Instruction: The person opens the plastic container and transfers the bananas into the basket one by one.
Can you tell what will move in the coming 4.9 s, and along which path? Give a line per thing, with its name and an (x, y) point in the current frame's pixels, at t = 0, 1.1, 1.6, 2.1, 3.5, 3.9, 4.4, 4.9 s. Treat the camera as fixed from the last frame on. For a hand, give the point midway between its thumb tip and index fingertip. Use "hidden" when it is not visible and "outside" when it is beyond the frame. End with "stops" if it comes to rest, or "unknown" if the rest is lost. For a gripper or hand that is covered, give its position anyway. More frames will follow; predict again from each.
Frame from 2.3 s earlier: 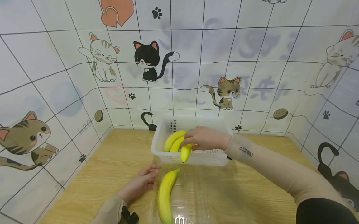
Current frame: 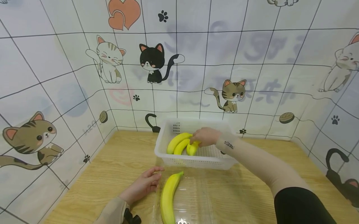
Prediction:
right hand: (197, 146) (199, 155) (198, 156) (197, 156) (194, 144) (183, 152) (174, 181) (172, 200)

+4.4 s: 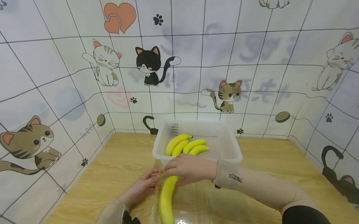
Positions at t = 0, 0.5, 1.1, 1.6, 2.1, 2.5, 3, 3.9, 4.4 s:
right hand: (172, 182) (170, 201) (169, 199) (169, 198) (169, 199) (169, 201) (170, 201) (170, 200) (171, 198)

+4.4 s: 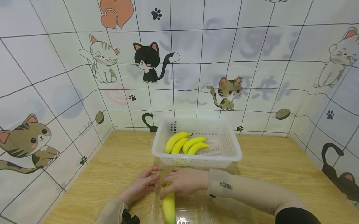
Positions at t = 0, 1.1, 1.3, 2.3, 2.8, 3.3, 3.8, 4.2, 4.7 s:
large yellow banana with green stem: (168, 197) (171, 194) (171, 192) (170, 180) (173, 174) (178, 162) (182, 154) (186, 147) (189, 145)
right hand: (170, 196) (172, 192) (172, 191) (172, 177) (176, 171) (181, 160) (186, 152) (190, 146) (194, 142)

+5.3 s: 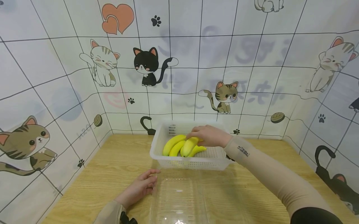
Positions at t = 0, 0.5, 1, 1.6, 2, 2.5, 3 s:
large yellow banana with green stem: (190, 145) (194, 144) (196, 147) (200, 150) (202, 152) (204, 152) (207, 150)
right hand: (194, 143) (198, 142) (201, 145) (203, 151) (202, 155) (203, 149) (211, 139)

